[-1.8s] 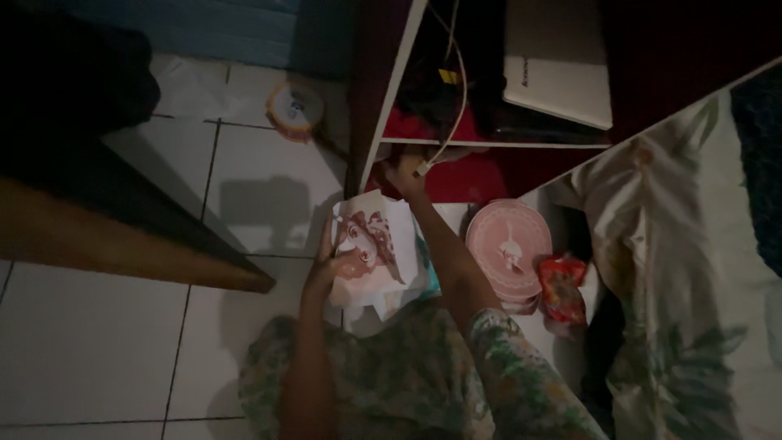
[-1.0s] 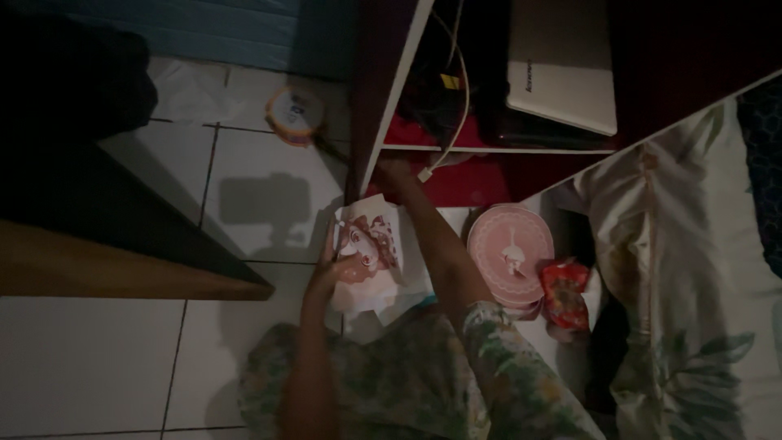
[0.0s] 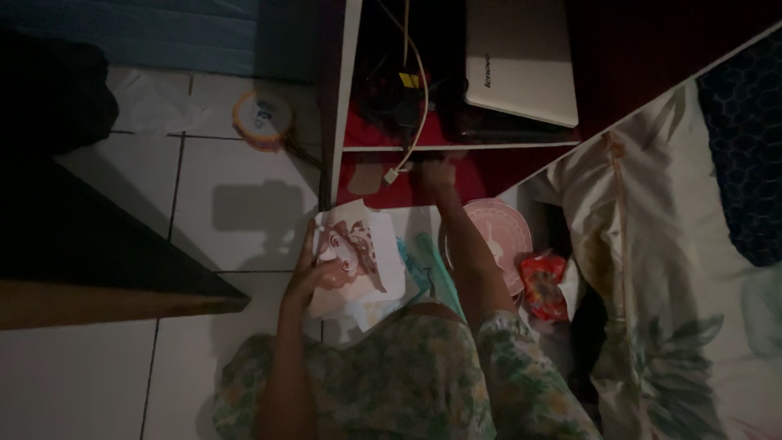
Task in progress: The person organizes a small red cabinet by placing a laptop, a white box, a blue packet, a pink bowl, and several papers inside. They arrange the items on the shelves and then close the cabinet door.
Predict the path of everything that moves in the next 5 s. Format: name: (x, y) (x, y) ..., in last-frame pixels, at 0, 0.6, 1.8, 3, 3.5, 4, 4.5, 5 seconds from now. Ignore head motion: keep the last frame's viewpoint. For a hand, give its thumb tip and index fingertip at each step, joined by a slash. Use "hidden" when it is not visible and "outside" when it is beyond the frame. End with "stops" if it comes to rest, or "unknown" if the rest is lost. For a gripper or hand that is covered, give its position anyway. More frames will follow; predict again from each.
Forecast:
stack of papers with cartoon drawing: (354, 257) (355, 253) (356, 258) (361, 250) (360, 245) (365, 245) (363, 253) (372, 264)
fluffy pink earmuffs: hidden (452, 215) (505, 64) (540, 56) stops
dark hair claw clip: hidden hidden hidden hidden hidden hidden (442, 200) (488, 163)
small pink and white paper: hidden hidden hidden hidden hidden hidden (455, 244) (481, 226)
left hand: (336, 260)/(315, 220) (338, 257)/(320, 216) (342, 261)/(323, 220) (346, 254)/(323, 214) (347, 255)/(327, 216) (349, 252)/(328, 212) (349, 258)/(327, 217) (353, 274)/(306, 243)
right hand: (417, 171)/(424, 163) (470, 259)/(472, 244) (537, 59)/(531, 72) (387, 174)/(393, 157) (376, 117)/(383, 108) (407, 160)/(414, 154) (454, 232)/(444, 218) (482, 208)/(485, 183)

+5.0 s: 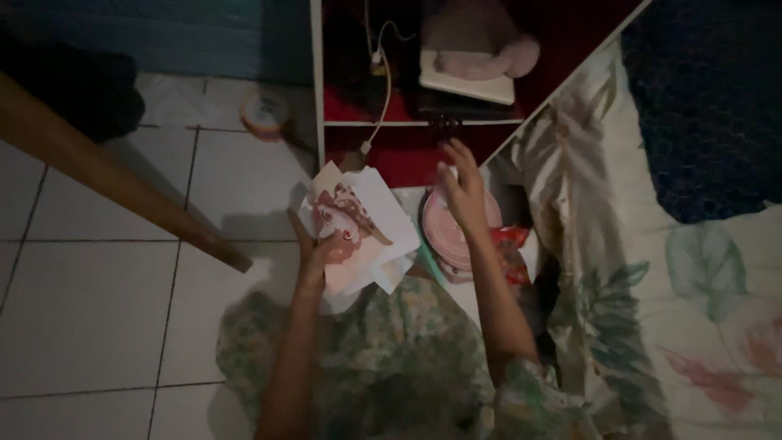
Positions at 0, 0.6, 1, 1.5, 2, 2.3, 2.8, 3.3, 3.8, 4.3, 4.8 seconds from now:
stack of papers with cartoon drawing: (354, 227) (365, 224) (328, 209) (353, 212) (368, 226) (362, 232) (350, 229) (350, 225) (358, 226) (363, 227) (363, 218)
dark hair claw clip: (445, 128) (465, 46) hidden hidden hidden hidden hidden hidden hidden hidden (481, 34)
small pink and white paper: (442, 183) (452, 102) (491, 180) (470, 252) (404, 248) (372, 242) hidden hidden hidden hidden hidden
round pink lidded container: (455, 226) (455, 226) (455, 226) (455, 226) (455, 226) (455, 226) (455, 226) (455, 226) (456, 214) (452, 193) (455, 145)
left hand: (336, 234)/(296, 211) (352, 235)/(300, 219) (318, 226)/(303, 210) (339, 234)/(345, 227) (375, 250)/(367, 232) (362, 253)/(367, 241) (351, 253)/(349, 242) (352, 241)/(350, 234) (357, 243)/(358, 237) (357, 243)/(352, 229) (360, 232)/(358, 217)
right hand: (442, 167)/(445, 147) (452, 67)/(458, 60) (511, 147)/(494, 148) (484, 253)/(477, 236) (410, 271)/(418, 244) (379, 273)/(383, 244) (485, 256)/(489, 246) (480, 258)/(485, 255) (462, 235)/(462, 231) (467, 231)/(462, 220) (469, 145)/(468, 135)

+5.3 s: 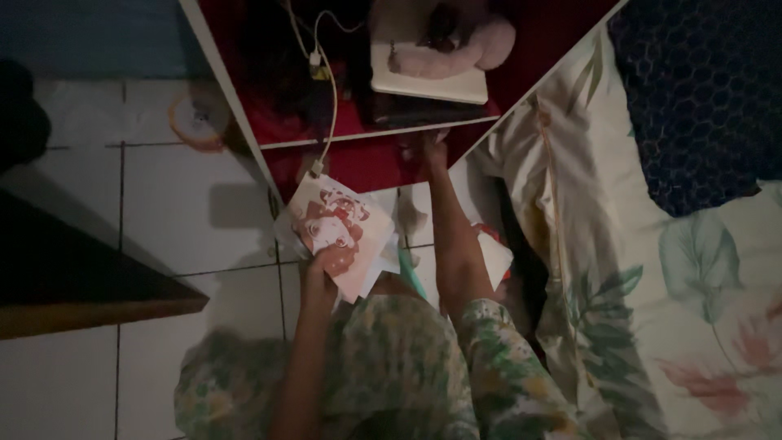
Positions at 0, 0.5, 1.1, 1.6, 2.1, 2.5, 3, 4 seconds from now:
stack of papers with cartoon drawing: (337, 232) (347, 236) (344, 246) (344, 254) (307, 250) (303, 241) (307, 239) (297, 253)
red snack packet: (489, 236) (489, 236) (451, 238) (455, 247) (410, 222) (397, 195) (378, 156) (378, 156)
small white box: (495, 259) (495, 259) (485, 262) (498, 257) (441, 218) (371, 149) hidden hidden
left hand: (332, 249)/(334, 236) (340, 255)/(346, 246) (338, 268)/(340, 260) (338, 272)/(342, 264) (304, 266)/(313, 260) (296, 258)/(301, 248) (299, 259)/(300, 249) (292, 277)/(291, 259)
right hand: (428, 121)/(420, 132) (421, 230)/(428, 214) (457, 258)/(491, 241) (453, 259)/(482, 239) (423, 235)/(440, 207) (369, 150)/(381, 137) (372, 179)/(378, 161) (325, 155)/(332, 157)

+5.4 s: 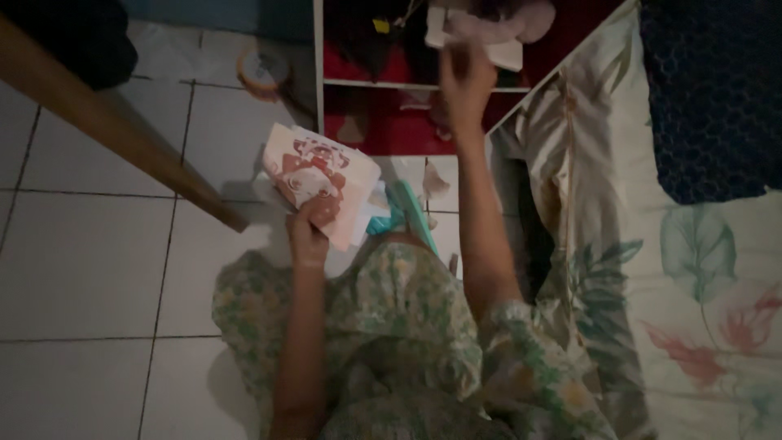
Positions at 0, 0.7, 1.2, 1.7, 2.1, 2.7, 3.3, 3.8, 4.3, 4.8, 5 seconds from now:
stack of papers with cartoon drawing: (320, 181) (311, 193) (307, 192) (298, 197) (289, 196) (281, 188) (292, 184) (252, 180) (261, 176) (244, 171) (244, 171)
long teal comb: (413, 214) (408, 208) (471, 37) (449, 19) (433, 6) stops
blue plastic packet: (385, 220) (385, 220) (385, 220) (385, 220) (371, 204) (409, 167) (332, 209) (299, 194) (307, 192) (292, 186) (293, 187)
crumpled white tissue: (434, 181) (434, 181) (434, 181) (434, 181) (434, 181) (434, 181) (434, 181) (430, 176) (414, 181) (390, 173) (370, 169)
left hand: (315, 202)/(320, 196) (310, 211)/(309, 202) (308, 213)/(305, 199) (297, 215)/(296, 203) (289, 219)/(291, 211) (300, 209)/(278, 194) (323, 220)/(295, 215) (292, 209)/(266, 199) (299, 206)/(273, 193) (285, 203)/(264, 194) (287, 202)/(264, 191)
right hand: (449, 53)/(454, 52) (411, 234)/(430, 225) (457, 91)/(482, 72) unknown

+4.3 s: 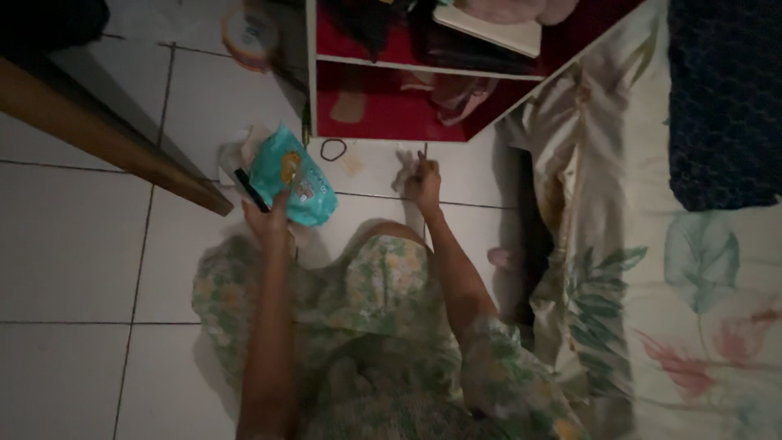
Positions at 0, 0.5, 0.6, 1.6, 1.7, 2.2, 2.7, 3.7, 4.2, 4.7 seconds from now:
stack of papers with cartoon drawing: (244, 159) (226, 153) (226, 153) (215, 115) (209, 116) (205, 110) (224, 110) (222, 112) (241, 127) (247, 118)
blue plastic packet: (293, 178) (278, 171) (279, 173) (263, 144) (259, 144) (256, 138) (272, 137) (269, 136) (288, 152) (293, 141)
crumpled white tissue: (408, 171) (383, 162) (363, 156) hidden hidden hidden (379, 136) (332, 139) (448, 129) (444, 122)
left hand: (285, 192)/(257, 177) (270, 189)/(247, 178) (272, 188)/(248, 175) (257, 161)/(224, 153) (254, 160)/(219, 153) (251, 158)/(224, 148) (267, 155)/(234, 147) (262, 156)/(234, 142) (279, 165)/(251, 154) (284, 158)/(260, 144)
right hand: (412, 172)/(416, 155) (378, 160)/(379, 155) (365, 157)/(363, 147) (299, 196)/(294, 183) (307, 190)/(302, 174) (306, 179)/(300, 154) (387, 141)/(385, 121) (339, 136)/(332, 134) (444, 122)/(454, 112) (431, 133)/(431, 109)

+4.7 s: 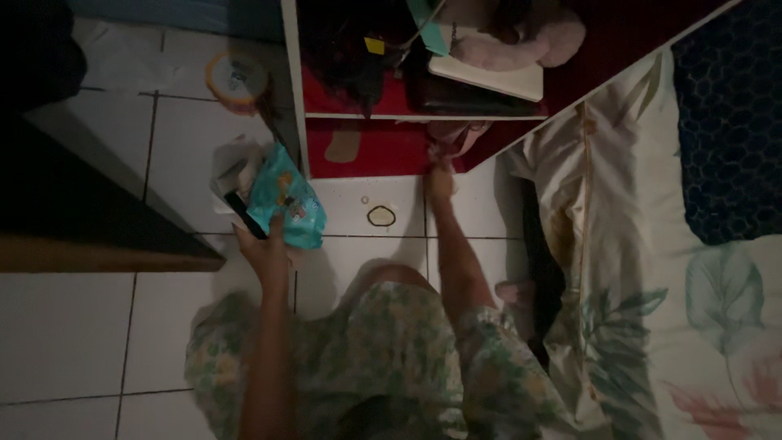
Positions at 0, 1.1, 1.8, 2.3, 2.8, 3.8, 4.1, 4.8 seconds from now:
stack of papers with cartoon drawing: (237, 177) (238, 171) (238, 179) (226, 179) (223, 182) (197, 191) (200, 179) (231, 181)
blue plastic packet: (287, 198) (291, 195) (285, 200) (280, 203) (279, 204) (248, 220) (255, 210) (279, 206)
crumpled white tissue: (440, 159) (425, 152) (424, 141) (398, 151) (332, 160) (380, 200) (316, 244) (329, 201)
left hand: (278, 215)/(251, 201) (280, 213)/(251, 196) (277, 215)/(252, 205) (271, 218)/(243, 205) (268, 218)/(243, 205) (240, 239)/(213, 232) (246, 228)/(206, 225) (271, 224)/(240, 208)
right hand: (426, 168)/(426, 144) (418, 164)/(416, 149) (420, 140)/(420, 131) (390, 143)/(392, 136) (325, 169)/(320, 163) (373, 200)/(373, 187) (325, 248)/(310, 233) (328, 213)/(320, 198)

